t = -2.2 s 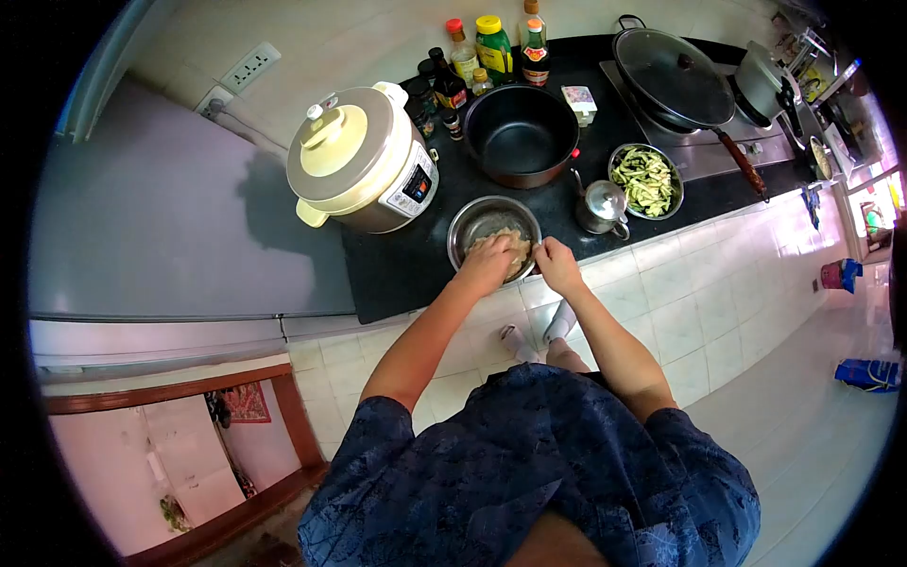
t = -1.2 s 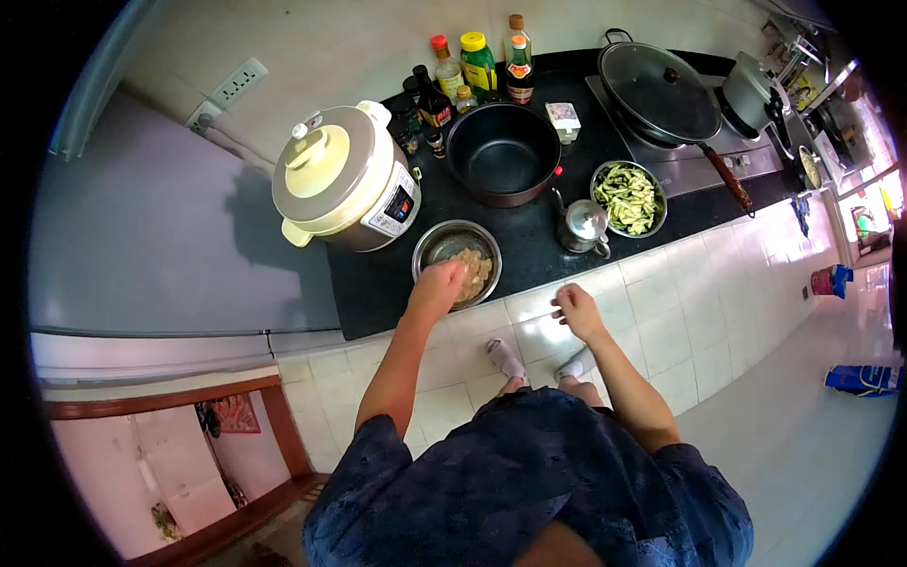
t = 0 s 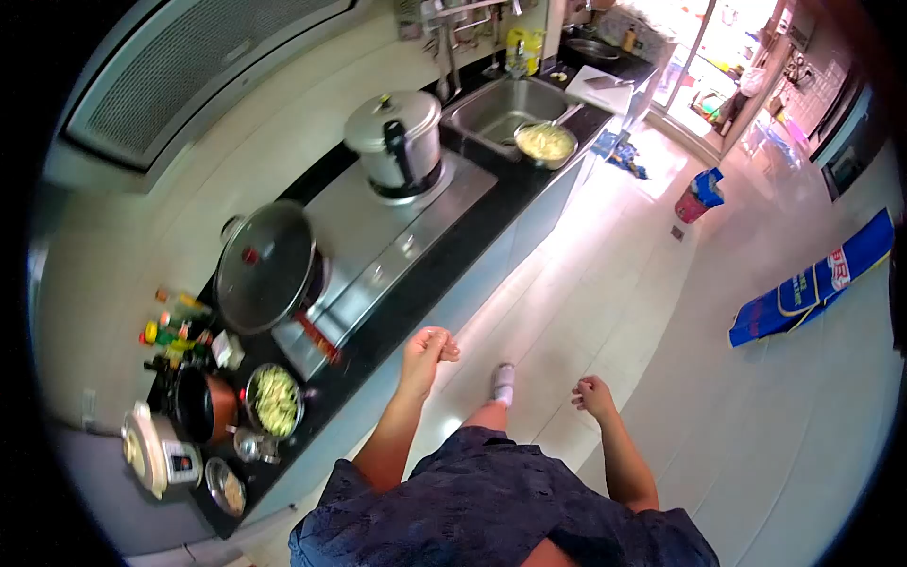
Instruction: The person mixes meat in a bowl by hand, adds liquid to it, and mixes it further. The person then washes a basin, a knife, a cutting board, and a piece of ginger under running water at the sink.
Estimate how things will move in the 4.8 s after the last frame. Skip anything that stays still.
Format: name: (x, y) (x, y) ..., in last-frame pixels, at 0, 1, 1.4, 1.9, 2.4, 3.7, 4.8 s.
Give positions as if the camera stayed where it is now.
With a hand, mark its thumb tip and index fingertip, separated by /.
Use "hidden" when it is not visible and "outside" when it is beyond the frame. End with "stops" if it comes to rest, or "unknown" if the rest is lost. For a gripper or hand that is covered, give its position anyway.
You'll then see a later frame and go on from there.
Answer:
large steel basin: (591, 48) (591, 48) (591, 48) (591, 48) (593, 50) (632, 62) (643, 58)
left hand: (442, 335)/(449, 340) (621, 103)/(624, 105) (611, 74)/(614, 77) (602, 54)/(604, 58) (572, 59)/(570, 59) (607, 49)/(605, 50) (610, 46)/(606, 45)
right hand: (580, 383)/(579, 383) (696, 207)/(694, 211) (664, 116)/(662, 120) (645, 79)/(644, 82) (617, 45)/(618, 48) (651, 53)/(656, 58) (642, 58)/(638, 57)

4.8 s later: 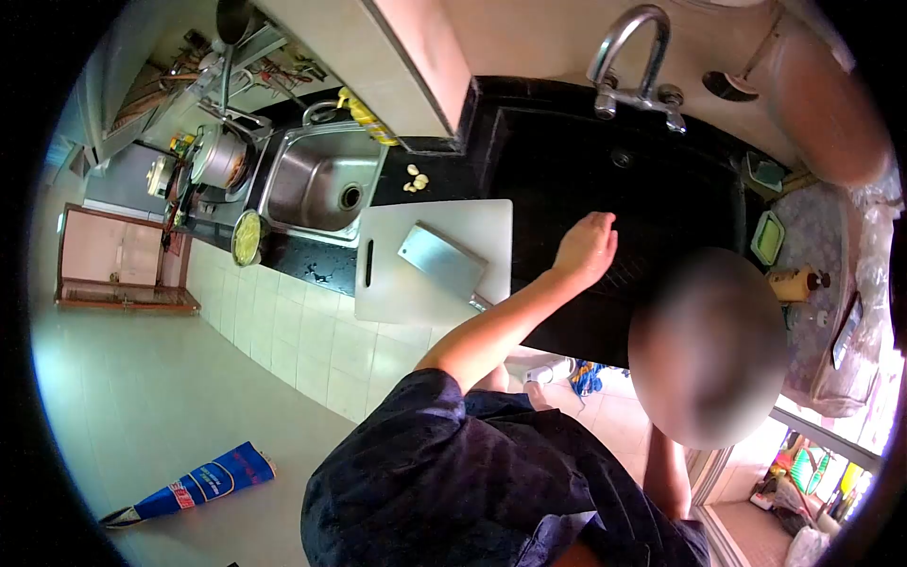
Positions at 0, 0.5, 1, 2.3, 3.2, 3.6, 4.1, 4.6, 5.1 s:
white plastic cutting board: (434, 261) (437, 263) (482, 234) (517, 235) (546, 246) (554, 230) (574, 210) (584, 208) (584, 208)
steel cleaver: (445, 264) (445, 264) (445, 264) (579, 180) (592, 191) (596, 201) (594, 181) (579, 164) (583, 173)
frayed beige dish scrubber: (287, 35) (287, 35) (287, 35) (287, 35) (287, 35) (287, 35) (287, 35) (287, 35) (272, 20)
left hand: (612, 231)/(610, 218) (432, 229)/(432, 223) (487, 251)/(496, 237) (475, 258)/(480, 250) (503, 295)/(493, 286) (533, 279)/(519, 276) (570, 263)/(559, 255) (528, 220)/(526, 214) (510, 207)/(514, 211)
right hand: (639, 345)/(643, 332) (508, 264)/(517, 271) (555, 203)/(564, 206) (594, 211)/(605, 194) (609, 215)/(615, 199) (601, 220)/(610, 208) (585, 221)/(596, 204) (524, 184)/(533, 170) (265, 45)/(256, 27)

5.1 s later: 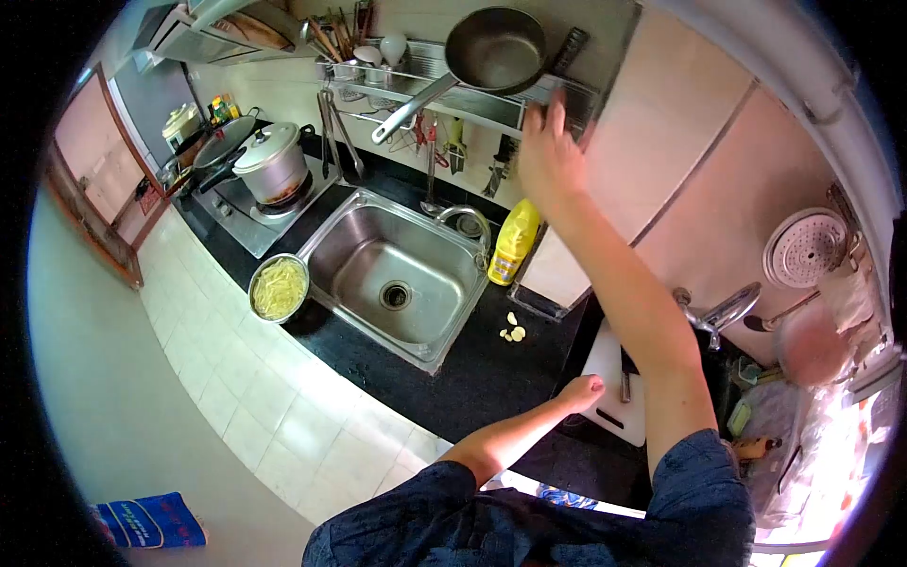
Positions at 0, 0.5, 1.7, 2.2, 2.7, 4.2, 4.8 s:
frayed beige dish scrubber: (546, 113) (531, 137) (536, 251) (525, 259) (602, 390) (628, 356) (613, 365)
left hand: (603, 387)/(598, 387) (594, 380)/(592, 387) (480, 241)/(510, 240) (485, 257)/(516, 258) (620, 338)/(622, 345) (649, 346)/(652, 347) (634, 366)/(631, 359)
right hand: (536, 139)/(541, 109) (537, 147)/(530, 124) (527, 251)/(523, 226) (526, 251)/(526, 230) (626, 392)/(643, 378) (652, 356)/(648, 348) (706, 341)/(715, 346)

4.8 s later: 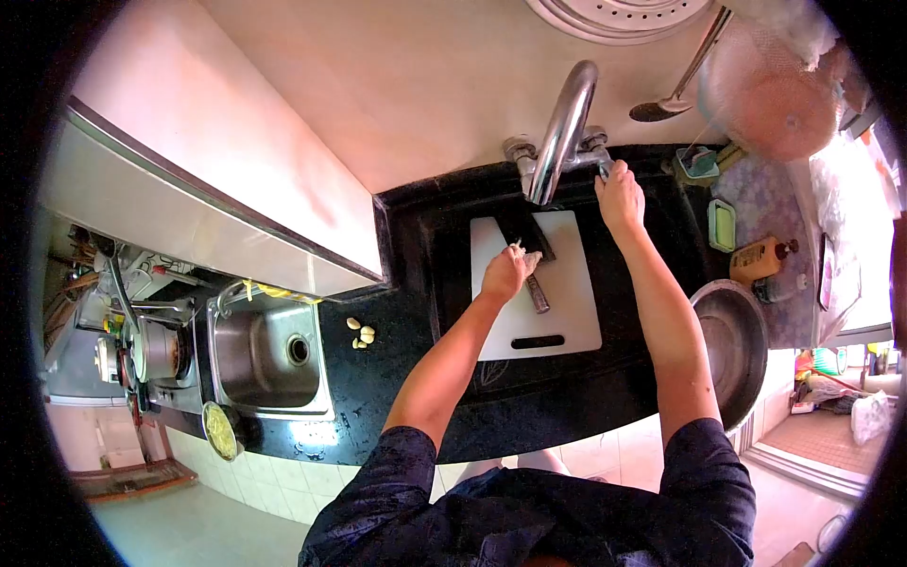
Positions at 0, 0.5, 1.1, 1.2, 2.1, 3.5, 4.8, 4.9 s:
steel cleaver: (526, 242) (526, 242) (526, 242) (526, 242) (526, 242) (523, 269) (544, 251) (548, 252)
frayed beige dish scrubber: (524, 259) (537, 247) (523, 238) (526, 237) (516, 250) (514, 248) (553, 251) (563, 262)
left hand: (528, 262)/(521, 256) (540, 254)/(529, 248) (540, 238)/(541, 242) (541, 242)/(541, 243) (535, 272)/(537, 261) (526, 258)/(525, 249) (554, 267)/(550, 243) (561, 276)/(558, 248)
right hand: (597, 178)/(617, 173) (611, 175)/(618, 172) (532, 233)/(555, 213) (525, 236)/(527, 232) (509, 246)/(513, 242) (542, 316)/(544, 303) (557, 317)/(558, 317) (561, 318)/(565, 320)

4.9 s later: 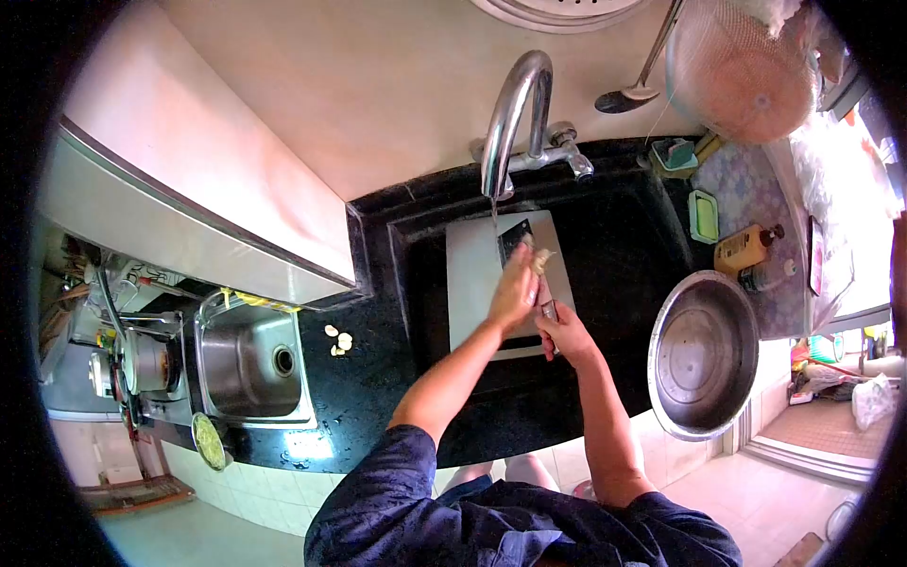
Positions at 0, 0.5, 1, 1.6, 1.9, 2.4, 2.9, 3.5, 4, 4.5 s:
steel cleaver: (522, 252) (525, 266) (529, 255) (561, 254) (596, 212) stops
frayed beige dish scrubber: (537, 261) (509, 266) (491, 261) (521, 274) (516, 267) (481, 281) (461, 260) (471, 238) (473, 233) (546, 257)
left hand: (536, 275)/(531, 248) (505, 277)/(504, 271) (489, 263)/(488, 270) (520, 284)/(520, 272) (514, 261)/(513, 253) (484, 301)/(480, 284) (473, 275)/(463, 258) (485, 244)/(471, 228) (489, 237)/(480, 234) (544, 276)/(543, 259)
right hand: (536, 318)/(541, 319) (538, 312)/(541, 317) (537, 309)/(537, 315) (560, 296)/(573, 292) (587, 257)/(600, 246) (598, 262)/(609, 248) (545, 312)/(573, 292) (534, 353)/(563, 308) (542, 353)/(559, 310) (539, 352)/(555, 308)

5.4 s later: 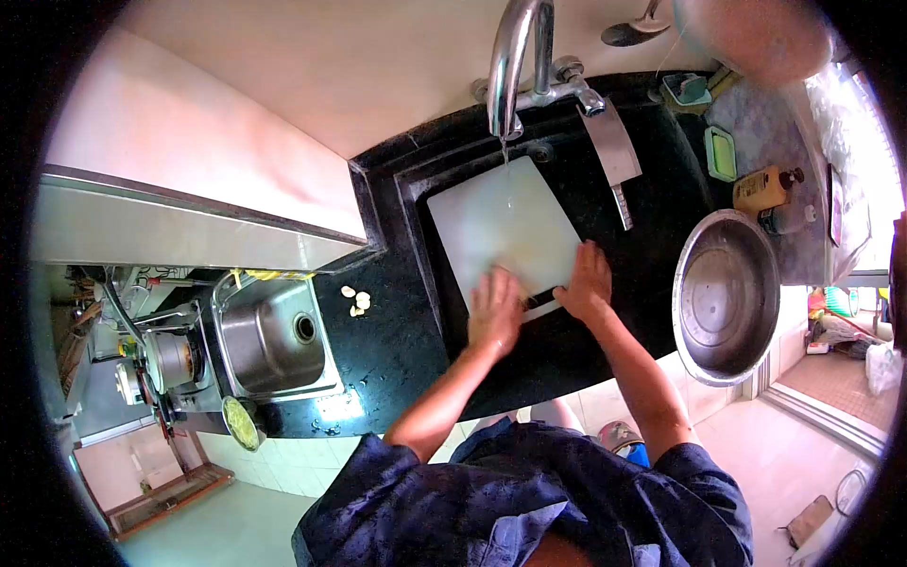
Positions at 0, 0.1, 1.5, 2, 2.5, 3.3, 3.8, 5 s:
white plastic cutting board: (507, 240) (505, 243) (536, 296) (517, 277) (488, 250) (497, 217) stops
frayed beige dish scrubber: (499, 279) (464, 259) (532, 164) (501, 182) (468, 154) (484, 179) hidden hidden
left hand: (515, 307)/(508, 280) (485, 277)/(466, 256) (528, 183)/(528, 153) (504, 203)/(505, 184) (491, 180)/(475, 147) (513, 177)/(508, 166) (489, 155)/(507, 136) (512, 150)/(533, 168)
right hand: (561, 288)/(586, 248) (562, 286)/(594, 259) (640, 208)/(632, 215) (563, 214)/(554, 183) (518, 170)/(516, 160) (468, 176)/(471, 146) (491, 139)/(486, 127) (517, 159)/(522, 156)

